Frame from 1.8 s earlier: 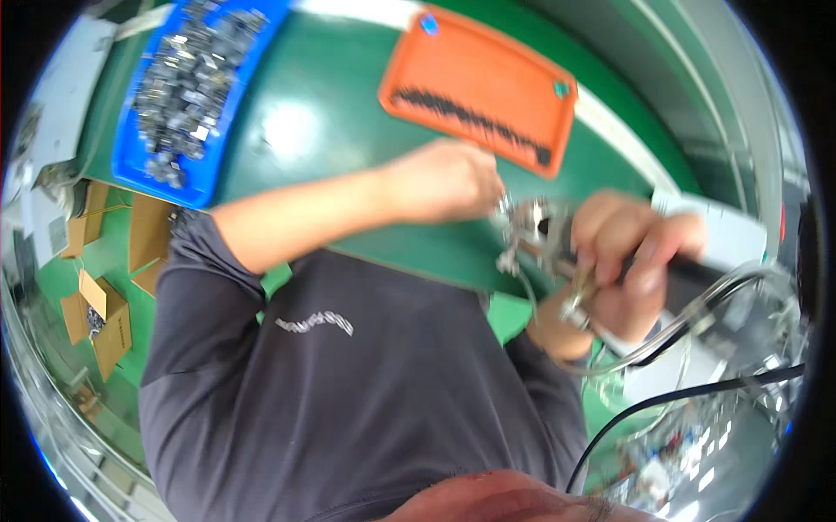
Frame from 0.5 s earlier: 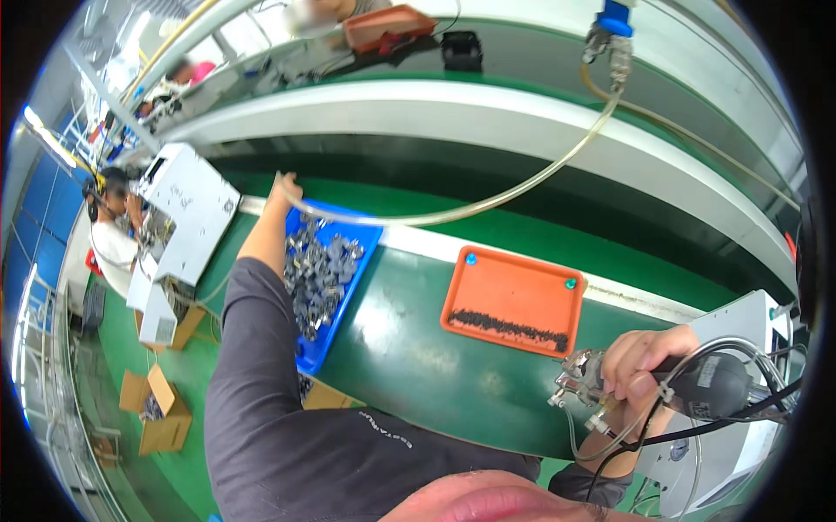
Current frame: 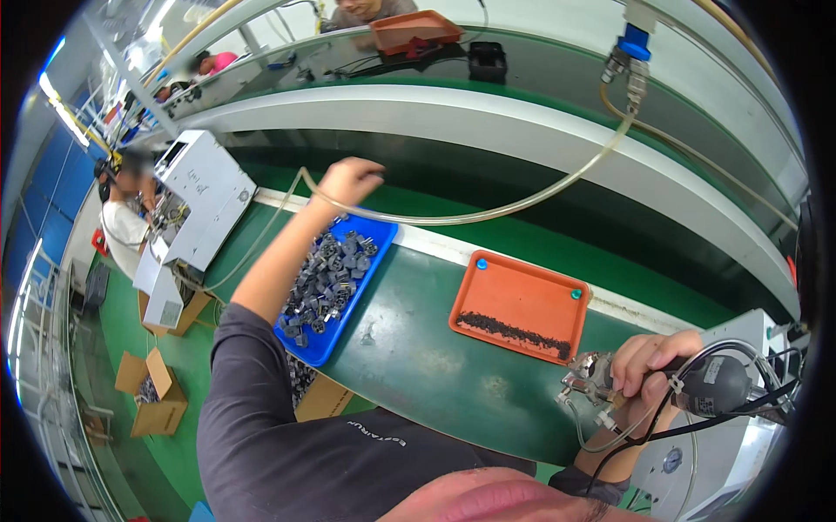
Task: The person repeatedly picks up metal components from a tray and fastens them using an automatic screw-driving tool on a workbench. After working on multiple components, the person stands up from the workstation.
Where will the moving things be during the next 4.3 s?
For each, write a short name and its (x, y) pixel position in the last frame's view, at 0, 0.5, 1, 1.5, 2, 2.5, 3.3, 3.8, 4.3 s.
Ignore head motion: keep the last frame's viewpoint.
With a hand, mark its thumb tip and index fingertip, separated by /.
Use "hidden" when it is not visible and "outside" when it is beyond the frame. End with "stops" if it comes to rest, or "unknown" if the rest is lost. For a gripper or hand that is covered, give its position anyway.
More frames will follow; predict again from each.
automatic screwdriver with air hoses: (653, 382) (631, 410) (604, 408) (587, 409) (577, 403) (576, 404) (571, 402) (563, 392) (599, 412)
left hand: (378, 181)/(380, 168) (517, 386)/(528, 370) (504, 394)/(515, 381) (515, 396)/(523, 387) stops
right hand: (647, 374)/(662, 358) (670, 422)/(668, 393) (697, 448)/(668, 392) (673, 459)/(634, 402) (658, 455)/(620, 400) (657, 458)/(618, 404) (648, 453)/(610, 403) (638, 407)/(605, 386) (681, 450)/(651, 412)

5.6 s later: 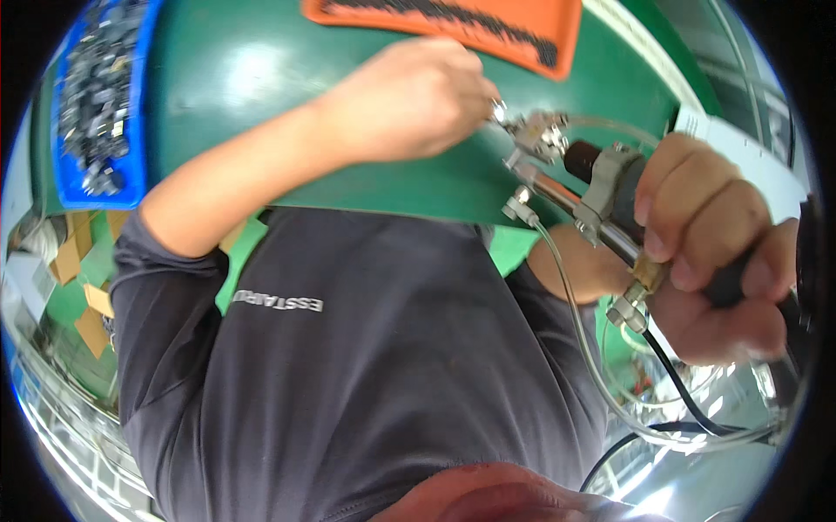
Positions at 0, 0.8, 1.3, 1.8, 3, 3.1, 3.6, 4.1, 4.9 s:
automatic screwdriver with air hoses: (617, 185) (685, 245) (675, 231) (706, 216) (758, 297) (747, 281) (748, 297) (757, 272) (770, 241)
left hand: (473, 128)/(484, 116) (90, 97)/(81, 86) outside (420, 0)/(430, 2) (444, 36)/outside (428, 13)/outside (419, 13)/outside (410, 2)/outside (389, 18)/(394, 1)
right hand: (762, 352)/(747, 245) (723, 350)/(737, 288) (746, 390)/(793, 340) unknown

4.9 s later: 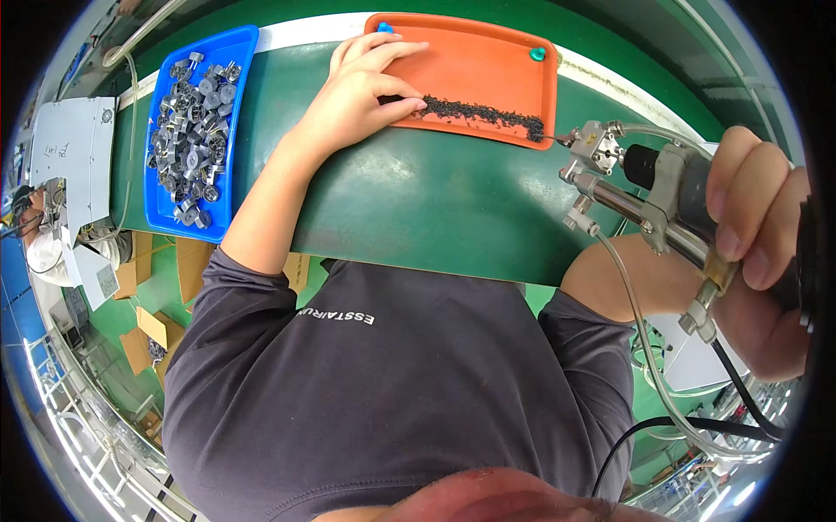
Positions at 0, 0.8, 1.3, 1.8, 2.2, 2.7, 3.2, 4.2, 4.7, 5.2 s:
automatic screwdriver with air hoses: (679, 187) (659, 161) (659, 145) (665, 161) (675, 147) (737, 152) (750, 166) (612, 220) (574, 211) (552, 199)
small gray metal plug component: hidden hidden hidden hidden hidden hidden (185, 18) (468, 194) (484, 180) (481, 180)
left hand: (413, 105)/(415, 91) (417, 91)/(408, 86) (411, 96)/(403, 91) (420, 113)/(423, 98) outside (168, 41)/(146, 42) (191, 21)/(184, 7) (461, 202)/(470, 183) (471, 191)/(473, 180) (468, 191)/(472, 179)

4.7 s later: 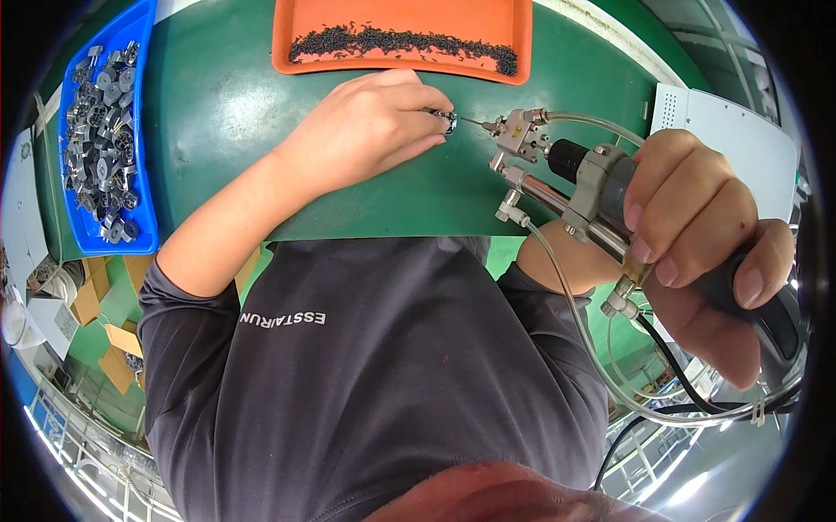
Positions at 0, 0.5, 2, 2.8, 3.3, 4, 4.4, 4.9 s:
automatic screwdriver with air hoses: (606, 185) (579, 169) (628, 193) (554, 175) (652, 238) (663, 197) (678, 216) (727, 264)
left hand: (432, 137)/(434, 123) (428, 137)/(433, 123) (428, 135)/(436, 119) (426, 132)/(432, 114) (440, 144)/(444, 135) (71, 158)/(61, 148) unknown
right hand: (714, 424)/(732, 308) (697, 423)/(712, 301) (764, 376)/(772, 293) (689, 442)/(684, 328) (730, 363)/(744, 298) (723, 338)/(744, 260) (726, 312)/(735, 228) (725, 323)/(737, 237)

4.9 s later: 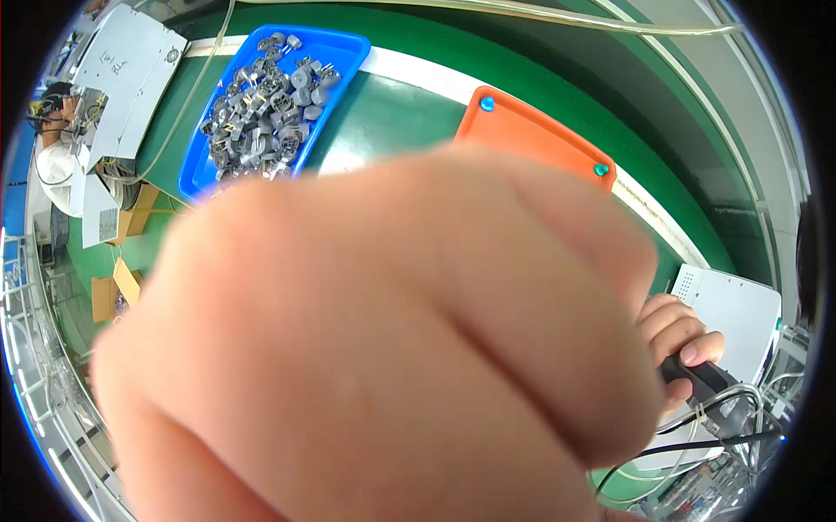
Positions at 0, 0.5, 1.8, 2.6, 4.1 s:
automatic screwdriver with air hoses: (679, 369) (672, 365) (638, 329) (629, 329) (656, 291)
left hand: (323, 506)/(335, 449) (295, 502)/(293, 423) outside (506, 104)/(481, 112) (538, 215)/(543, 206)
right hand: (676, 404)/(689, 354) (675, 404)/(692, 353) (674, 407)/(693, 361) (703, 415)/(718, 359) (706, 392)/(715, 349)

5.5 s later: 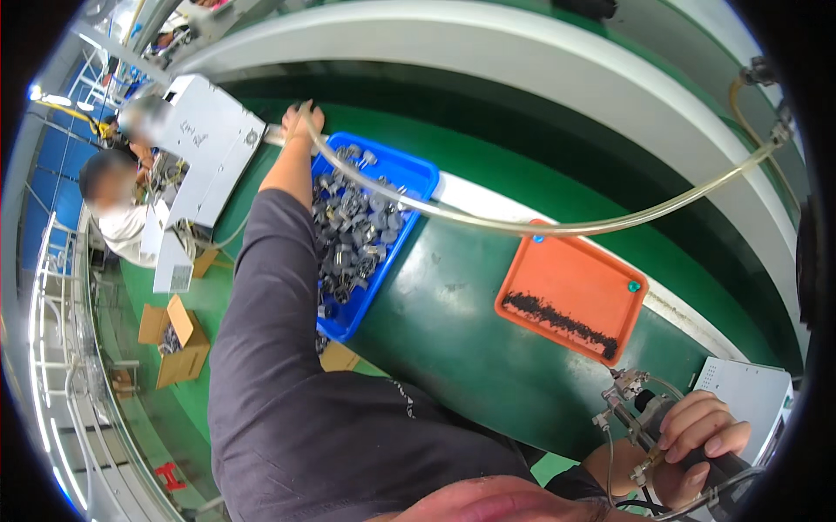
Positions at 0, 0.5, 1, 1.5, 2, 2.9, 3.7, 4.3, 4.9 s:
automatic screwdriver with air hoses: (666, 420) (668, 421) (647, 430) (631, 462) (638, 449) (621, 424) (620, 419) (615, 410) (659, 444)
small gray metal plug component: hidden hidden (468, 304) (531, 355) (543, 372) (550, 369) (550, 369) (549, 369) (564, 378)
left hand: (317, 108)/(310, 97) (338, 106)/(333, 97) (449, 344)/(476, 323) (521, 387)/(541, 366) (530, 382)/(552, 373) (537, 374)/(546, 368) (540, 374)/(544, 367) (540, 375)/(544, 367) (549, 384)/(559, 377)
right hand: (694, 476)/(712, 444) (699, 471)/(689, 474) (705, 475)/(706, 454) (695, 507)/(708, 470) (689, 467)/(695, 442) outside/(667, 466) (672, 501)/(674, 452) (676, 466)/(658, 433) unknown

